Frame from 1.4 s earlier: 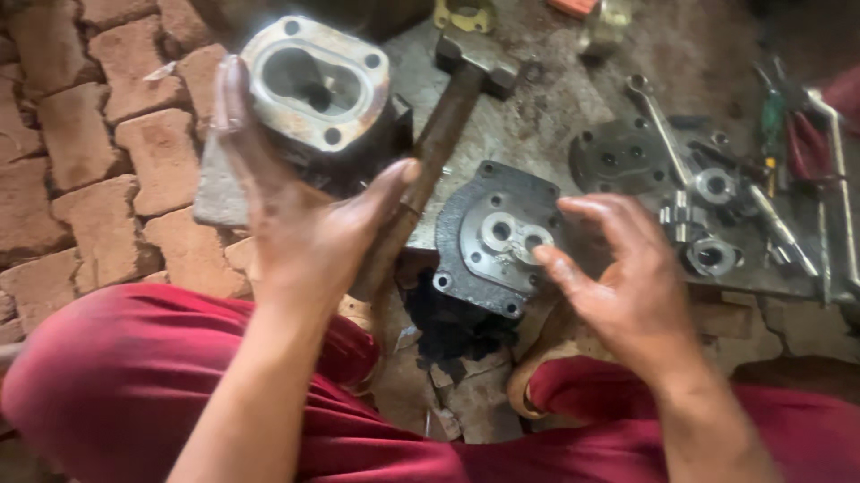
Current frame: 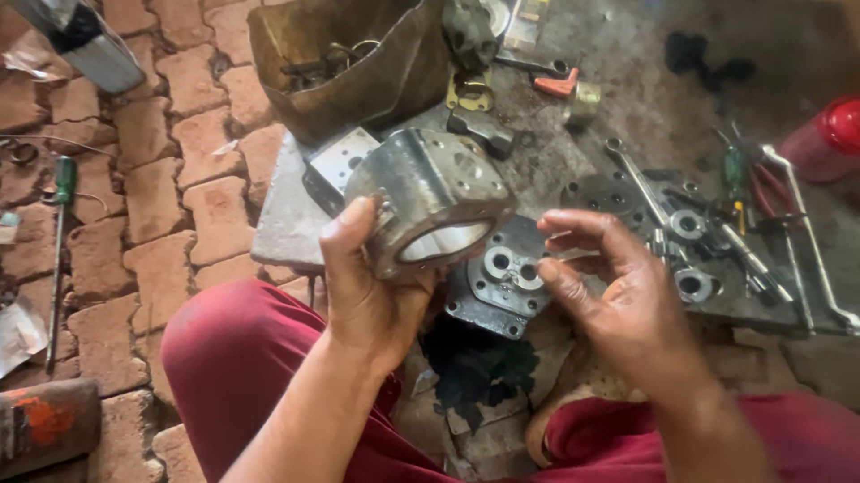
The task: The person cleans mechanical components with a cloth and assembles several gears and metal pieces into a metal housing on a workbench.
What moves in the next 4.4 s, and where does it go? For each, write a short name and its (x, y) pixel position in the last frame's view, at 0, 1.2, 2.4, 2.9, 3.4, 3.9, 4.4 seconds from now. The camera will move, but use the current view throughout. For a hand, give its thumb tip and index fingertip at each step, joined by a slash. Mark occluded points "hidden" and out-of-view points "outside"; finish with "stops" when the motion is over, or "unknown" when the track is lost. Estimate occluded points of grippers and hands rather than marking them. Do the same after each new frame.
metal pump housing with oval bore: (427, 201) (508, 290) (508, 286) stops
left hand: (359, 196)/(419, 174) (499, 348)/(475, 218) (489, 338)/(482, 220) (498, 339)/(481, 217) stops
right hand: (542, 271)/(548, 220) (489, 360)/(548, 242) (487, 360)/(545, 244) (487, 354)/(547, 245) (483, 355)/(545, 244) (482, 354)/(548, 247) (481, 354)/(542, 240)

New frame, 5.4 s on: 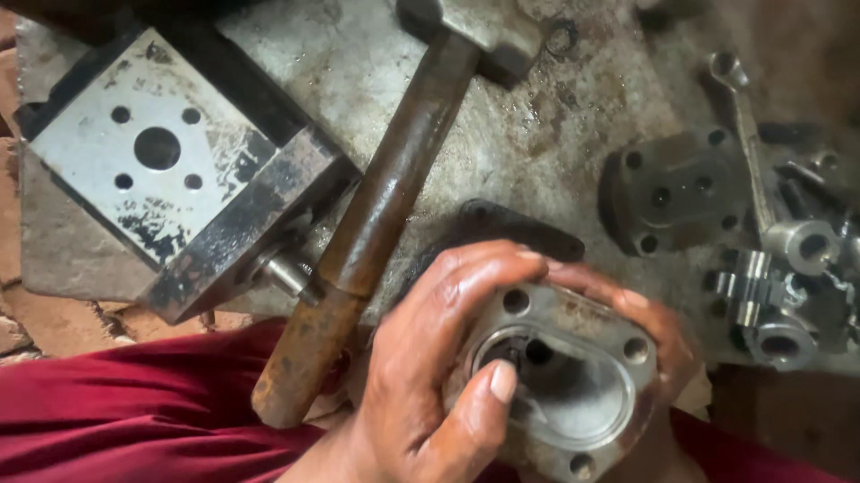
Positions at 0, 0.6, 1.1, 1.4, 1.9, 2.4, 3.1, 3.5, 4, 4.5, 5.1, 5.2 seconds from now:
metal pump housing with oval bore: (558, 380) (554, 357) (556, 352) (545, 365) (494, 366) (519, 398) (530, 393) (529, 390) (528, 362) (525, 364) (524, 353) (524, 356)
figure-eight metal bushing block: (525, 353) (525, 353) (525, 353) (525, 353) (525, 353) (525, 353) (510, 362) (508, 360) (514, 343) (510, 340) stops
left hand: (508, 372)/(516, 267) (504, 332)/(517, 254) (520, 352)/(521, 263) (501, 353)/(508, 254) (484, 399)/(499, 289) (468, 411)/(493, 280) (453, 437)/(501, 285) (456, 424)/(500, 280) (413, 348)/(463, 249) (389, 354)/(410, 282) (376, 355)/(396, 274) (372, 357)/(396, 274)
right hand: (529, 387)/(624, 316) (644, 339)/(622, 288) (579, 356)/(616, 314) (545, 414)/(598, 306) (542, 315)/(594, 238) (481, 467)/(567, 334) (480, 425)/(600, 332) (480, 423)/(599, 329) (492, 410)/(607, 304) (486, 414)/(599, 335) (490, 409)/(601, 306) (485, 410)/(598, 311)

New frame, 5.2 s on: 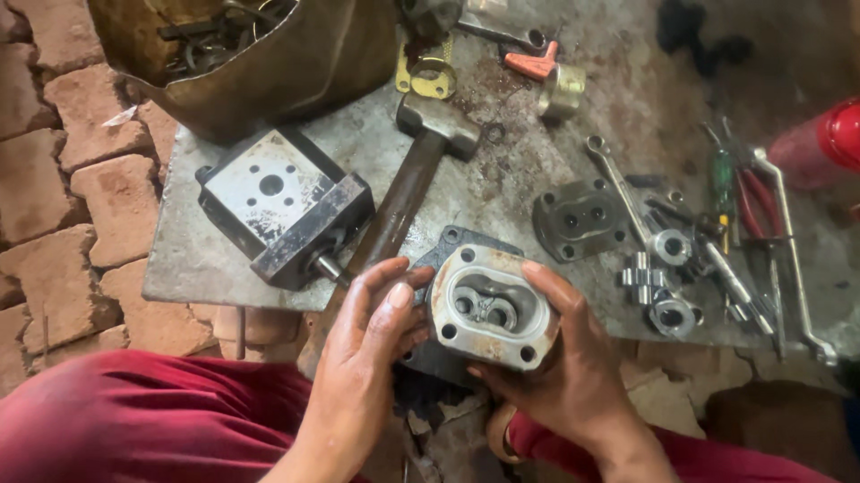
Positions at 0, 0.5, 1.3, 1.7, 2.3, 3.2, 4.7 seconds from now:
metal pump housing with oval bore: (493, 307) (494, 310) (491, 316) (493, 308) (508, 307) (476, 332) (464, 331)
figure-eight metal bushing block: (484, 309) (485, 308) (484, 311) (483, 306) (498, 305) (474, 347) (475, 338)
left hand: (394, 293)/(408, 262) (388, 291)/(409, 264) (422, 366)/(431, 264) (427, 337)/(438, 248) (436, 341)/(441, 256) (449, 333)/(439, 267) (460, 382)/(426, 280)
right hand: (473, 369)/(534, 268) (475, 372)/(535, 272) (493, 380)/(537, 277) (491, 366)/(539, 275) (496, 379)/(554, 269) (527, 370)/(498, 327) (484, 383)/(503, 312)

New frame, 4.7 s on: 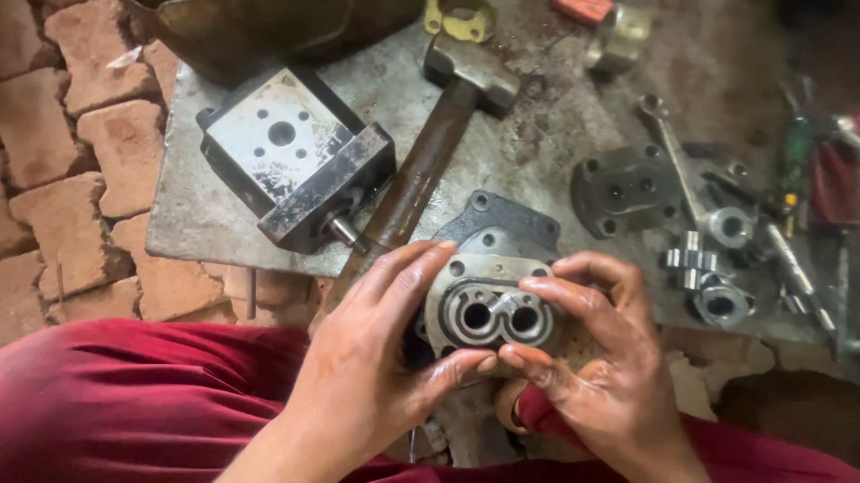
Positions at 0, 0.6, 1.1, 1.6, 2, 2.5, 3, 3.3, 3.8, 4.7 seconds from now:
metal pump housing with oval bore: (489, 309) (494, 302) (503, 283) (505, 268) (510, 288) (516, 300) (519, 303) (535, 313) (535, 324) (523, 327)
figure-eight metal bushing block: (500, 317) (501, 323) (510, 303) (509, 307) (508, 311) (507, 315) (516, 313) (524, 320) (526, 322) (518, 323)
steel engine valve rod: (843, 295) hidden hidden hidden hidden hidden (842, 246) (812, 262) (714, 314) (676, 354)
left hand: (482, 363)/(449, 250) (476, 353)/(475, 279) (475, 308)/(487, 275) (514, 282)/(519, 274) (518, 306)/(520, 290) (532, 342)/(534, 282) (535, 348)/(532, 280) (541, 355)/(540, 290) (541, 365)/(538, 298) (537, 361)/(535, 297)
right hand: (506, 364)/(533, 290) (500, 370)/(535, 297) (593, 368)/(596, 344) (615, 395)/(607, 370) (621, 394)/(609, 362) outside (827, 251)/(833, 265) (818, 259)/(835, 247) (818, 417)/(800, 371) (723, 402)/(720, 372)

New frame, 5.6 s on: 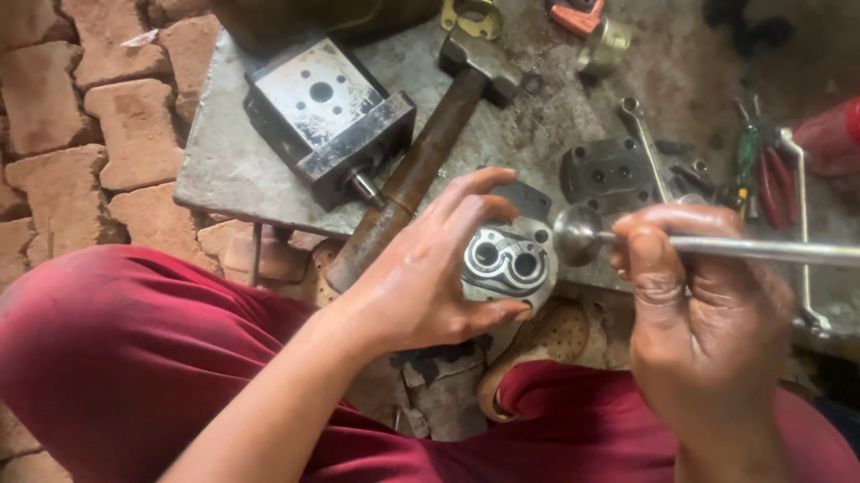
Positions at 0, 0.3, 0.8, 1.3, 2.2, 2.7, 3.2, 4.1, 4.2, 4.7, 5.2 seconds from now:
metal pump housing with oval bore: (508, 266) (503, 263) (494, 271) (502, 269) (512, 256) (510, 253) (514, 249) (516, 262) (506, 270) (508, 271) (499, 272)
figure-eight metal bushing block: (505, 260) (507, 259) (502, 259) (498, 265) (506, 264) (499, 262) (499, 259) (498, 274) (494, 280) (504, 269) (502, 269)
steel engine valve rod: (699, 244) (690, 246) (609, 232) (683, 215) (680, 237) (651, 309) (621, 350) (615, 306) (619, 308) (652, 277) (535, 271)
left hand: (519, 310)/(514, 223) (482, 296)/(480, 233) (479, 291)/(477, 228) (509, 300)/(508, 239) (524, 301)/(529, 237) (513, 300)/(521, 234) (524, 273)/(522, 237) (509, 305)/(522, 253) (509, 306)/(524, 251) (480, 297)/(505, 229) (485, 290)/(494, 232)
right hand: (649, 239)/(635, 239) (669, 230)/(636, 243) (539, 224)/(541, 231) (628, 210)/(597, 233) (671, 229)/(636, 236) (680, 302)/(647, 309) (647, 338)/(615, 339) (567, 296)/(551, 296) (580, 292)/(559, 295) (603, 286)/(584, 309) (499, 322)/(525, 253)

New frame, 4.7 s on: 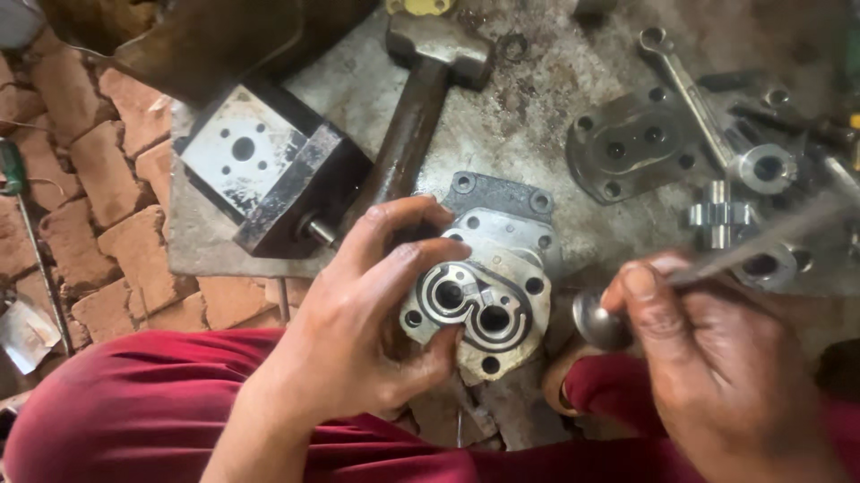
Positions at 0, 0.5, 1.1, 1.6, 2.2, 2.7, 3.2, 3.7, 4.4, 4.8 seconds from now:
metal pump housing with oval bore: (477, 306) (470, 306) (474, 311) (475, 307) (474, 323) (462, 327) (442, 334) (450, 314) (480, 318) (331, 204)
figure-eight metal bushing block: (472, 305) (466, 307) (466, 310) (469, 307) (463, 320) (462, 315) (446, 315) (452, 301) (486, 314) hidden
steel engine valve rod: (712, 262) (523, 290) (525, 299) (526, 303) (528, 348) (458, 335) (453, 301) (465, 297) (695, 198) (698, 221)
left hand: (451, 340)/(462, 256) (447, 338)/(449, 261) (443, 342)/(449, 262) (447, 334)/(453, 259) (445, 349)/(455, 276) (437, 343)/(448, 283) (426, 341)/(437, 274) (431, 332)/(437, 259) (477, 386)/(518, 247) (182, 191)/(313, 125)
right hand: (635, 285)/(620, 310) (485, 361)/(509, 268) (492, 352)/(504, 272) (494, 352)/(512, 263) (563, 394)/(549, 343) (526, 418)/(526, 392) (518, 334)/(494, 312) (530, 335)/(515, 319) (691, 262)/(704, 180) (693, 370)/(699, 287)

